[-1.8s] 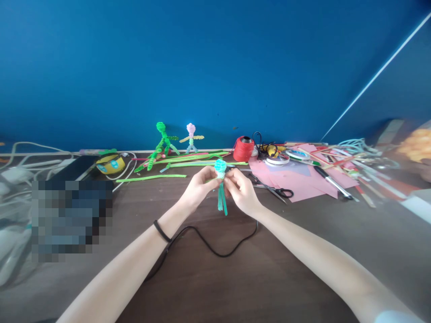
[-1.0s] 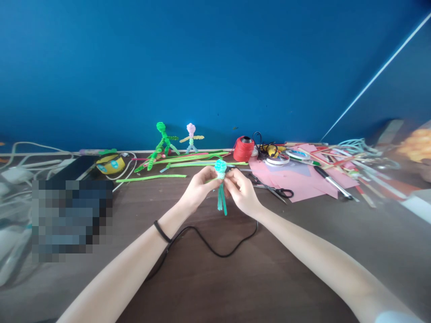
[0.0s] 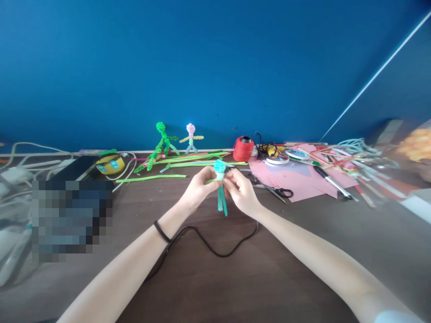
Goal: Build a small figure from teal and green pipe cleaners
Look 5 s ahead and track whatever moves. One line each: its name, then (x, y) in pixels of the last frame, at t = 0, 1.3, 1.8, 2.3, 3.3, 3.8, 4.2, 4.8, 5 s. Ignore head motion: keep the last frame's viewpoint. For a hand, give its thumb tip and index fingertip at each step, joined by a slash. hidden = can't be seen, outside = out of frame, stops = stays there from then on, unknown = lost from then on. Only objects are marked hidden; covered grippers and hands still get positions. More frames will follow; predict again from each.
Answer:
teal and green pipe cleaner figure: (221, 183) (221, 182) (219, 180) (220, 183) (213, 180) (214, 186) (213, 184) (211, 186) (207, 186)
left hand: (224, 182)/(221, 177) (222, 182)/(220, 177) (219, 178)/(218, 175) (218, 175)/(217, 179) (216, 173)/(213, 174) (212, 185)/(213, 180) (215, 185)/(214, 180) (213, 182)/(212, 180) (212, 181)/(211, 182)
right hand: (224, 180)/(225, 184) (225, 179)/(225, 182) (224, 176)/(223, 181) (221, 179)/(225, 185) (223, 176)/(223, 187) (211, 191)/(215, 195) (211, 189)/(215, 195) (218, 183)/(220, 186) (219, 183)/(219, 185)

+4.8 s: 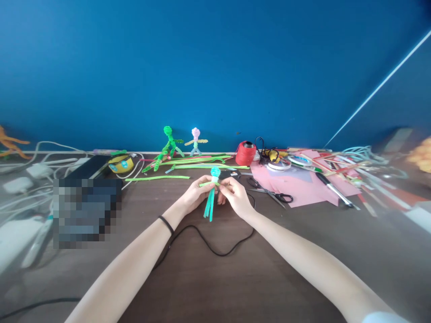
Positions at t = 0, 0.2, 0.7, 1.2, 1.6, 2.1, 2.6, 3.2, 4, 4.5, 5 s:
teal and green pipe cleaner figure: (213, 188) (209, 188) (206, 184) (186, 168) (174, 169) (170, 168) (168, 167) (178, 168) (187, 166) (191, 167) (197, 166)
light green pipe cleaner: (210, 165) (210, 165) (210, 165) (210, 165) (210, 165) (210, 165) (216, 161) (237, 168) (229, 165) (224, 174) (224, 181)
left hand: (215, 185)/(214, 183) (214, 184)/(213, 184) (211, 180)/(210, 180) (191, 164)/(189, 165) (180, 165)/(178, 165) (175, 163)/(173, 163) (173, 162)/(171, 163) (178, 161)/(179, 161) (185, 163)/(183, 162) (190, 161)/(192, 158) (197, 162)/(198, 161)
right hand: (220, 186)/(221, 188) (220, 185)/(220, 188) (215, 190)/(215, 191) (197, 186)/(190, 180) (194, 178)/(192, 181) (205, 166)/(203, 167) (213, 159)/(205, 157) (222, 163)/(219, 165) (235, 171)/(227, 170) (213, 174)/(206, 178) (208, 171)/(211, 176)

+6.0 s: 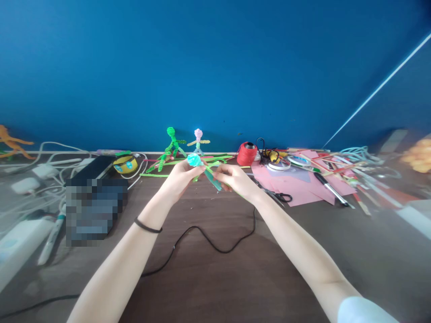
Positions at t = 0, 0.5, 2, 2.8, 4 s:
teal and green pipe cleaner figure: (205, 170) (205, 174) (209, 179) (208, 180) (207, 196)
light green pipe cleaner: (230, 184) (230, 187) (231, 188) (233, 185) (246, 189)
left hand: (206, 167)/(207, 166) (206, 167)/(206, 163) (210, 174)/(208, 171) (212, 170)/(212, 165) (215, 186)/(215, 179)
right hand: (212, 174)/(217, 181) (211, 177)/(212, 175) (211, 177)/(214, 177) (211, 175)/(215, 175) (217, 187)/(214, 186)

